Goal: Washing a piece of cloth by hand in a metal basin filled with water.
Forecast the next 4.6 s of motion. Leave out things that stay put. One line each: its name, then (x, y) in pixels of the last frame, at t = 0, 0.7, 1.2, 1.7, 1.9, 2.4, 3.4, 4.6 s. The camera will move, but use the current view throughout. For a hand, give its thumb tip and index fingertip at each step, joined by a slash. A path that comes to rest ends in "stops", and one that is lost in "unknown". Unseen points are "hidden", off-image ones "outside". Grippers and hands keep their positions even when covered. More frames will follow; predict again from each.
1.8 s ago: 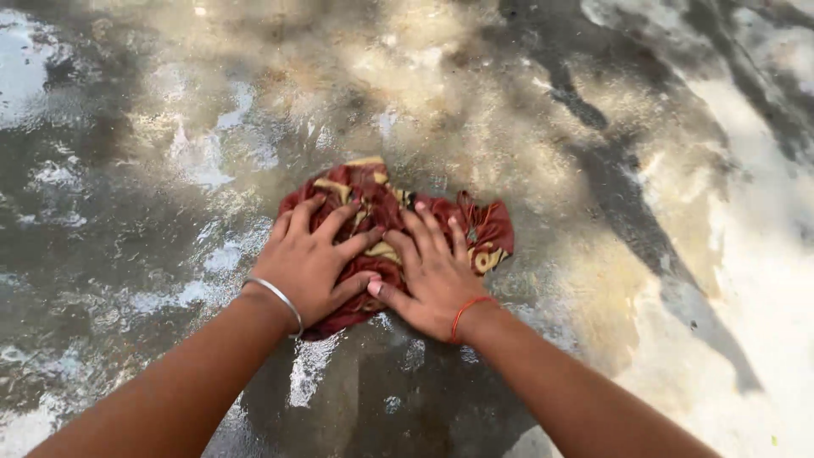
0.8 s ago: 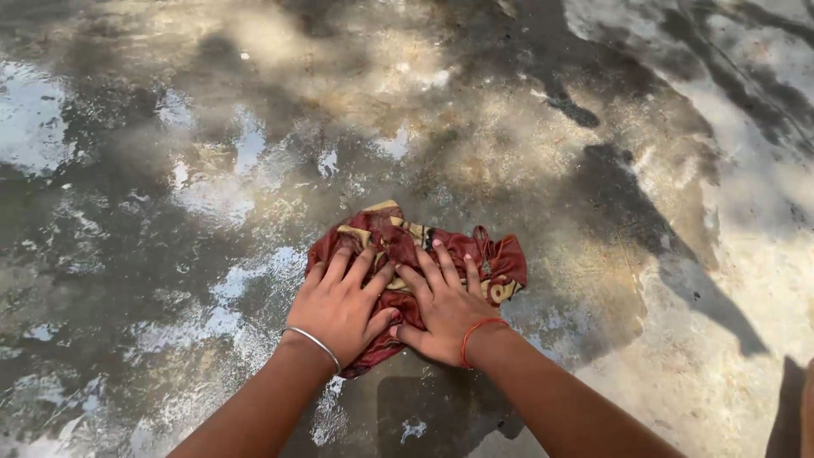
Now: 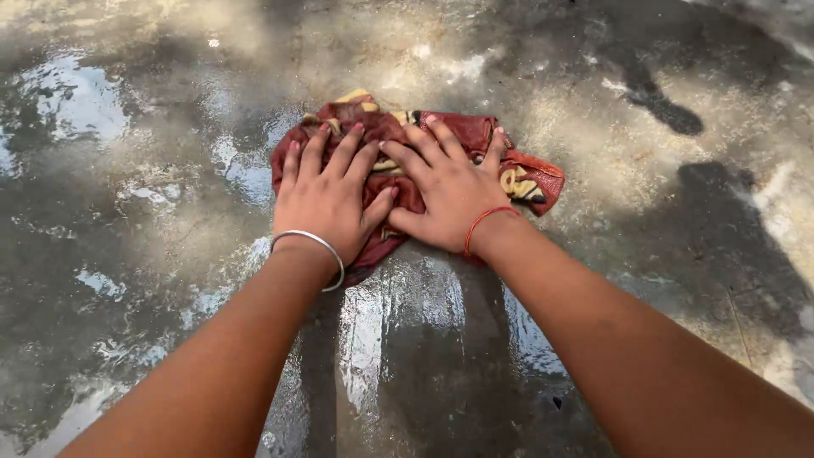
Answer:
red and yellow patterned cloth: (394, 178) (401, 271) (398, 409) (388, 226) (385, 192) (395, 229) (394, 252) outside
left hand: (392, 196)/(371, 144) (403, 304)/(382, 251) outside/(381, 394) (393, 251)/(368, 200) (382, 207)/(361, 158) (394, 257)/(371, 208) (395, 290)/(371, 221) outside/(410, 455)
right hand: (393, 217)/(389, 146) (404, 325)/(410, 251) outside/(407, 393) (400, 267)/(388, 194) (393, 226)/(380, 157) (404, 276)/(396, 208) (403, 294)/(392, 214) outside/(439, 448)

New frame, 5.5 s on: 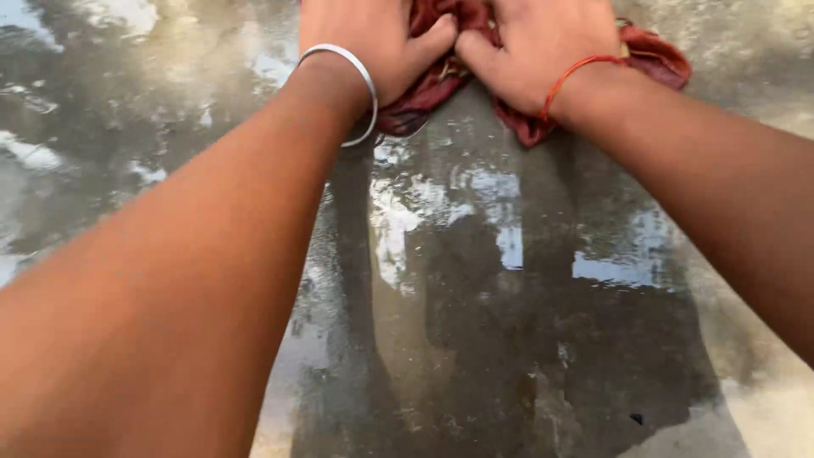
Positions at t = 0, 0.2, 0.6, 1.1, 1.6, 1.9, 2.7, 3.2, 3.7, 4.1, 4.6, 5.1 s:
red and yellow patterned cloth: (459, 68) (457, 29) (413, 122) (370, 270) (348, 111) (352, 60) (358, 292) (351, 98) (376, 23) (362, 112) (314, 304) (281, 114)

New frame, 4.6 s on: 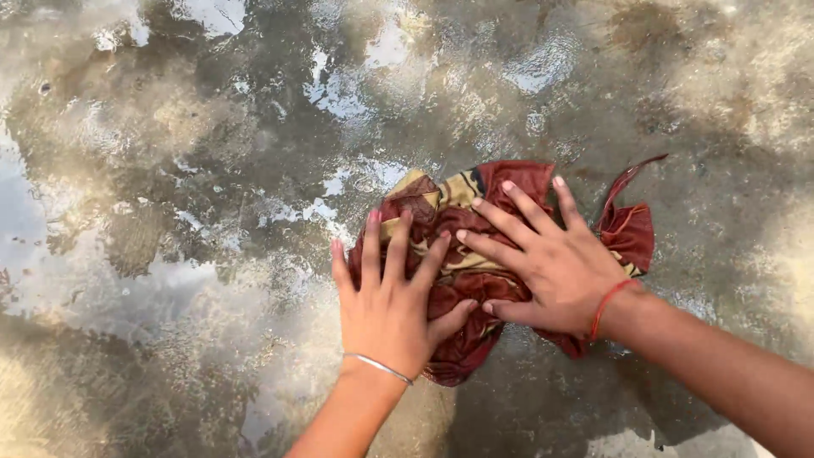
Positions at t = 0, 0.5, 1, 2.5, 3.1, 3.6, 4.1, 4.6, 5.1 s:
red and yellow patterned cloth: (473, 265) (463, 130) (498, 132) (564, 77) (575, 169) (517, 283) (565, 130) (693, 147) (574, 198)
left hand: (470, 302)/(445, 231) (457, 156)/(441, 85) (505, 158)/(493, 100) (565, 95)/(543, 25) (573, 195)/(571, 126) (511, 334)/(507, 248) (565, 165)/(565, 86) (688, 179)/(704, 106) (566, 224)/(568, 156)
right hand: (489, 304)/(465, 226) (469, 163)/(458, 85) (509, 172)/(524, 106) (572, 97)/(572, 41) (579, 194)/(606, 146) (530, 310)/(538, 254) (581, 148)/(591, 93) (709, 171)/(735, 125) (581, 222)/(613, 170)

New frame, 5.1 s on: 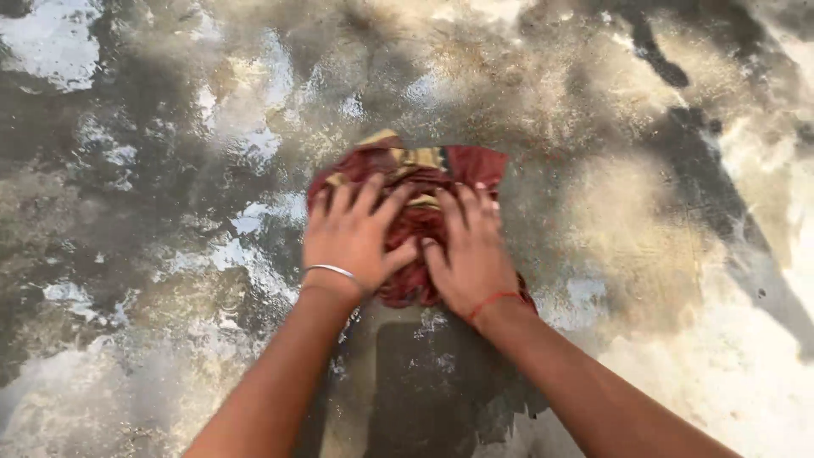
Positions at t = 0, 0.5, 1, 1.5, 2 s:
red and yellow patterned cloth: (417, 219) (227, 264) (344, 181) (384, 93) (385, 149)
left hand: (415, 244)/(403, 183) (233, 316)/(187, 255) (349, 203)/(326, 150) (386, 92)/(368, 56) (384, 162)/(372, 114)
right hand: (428, 240)/(444, 189) (257, 305)/(212, 259) (367, 196)/(350, 146) (402, 95)/(401, 64) (402, 164)/(397, 115)

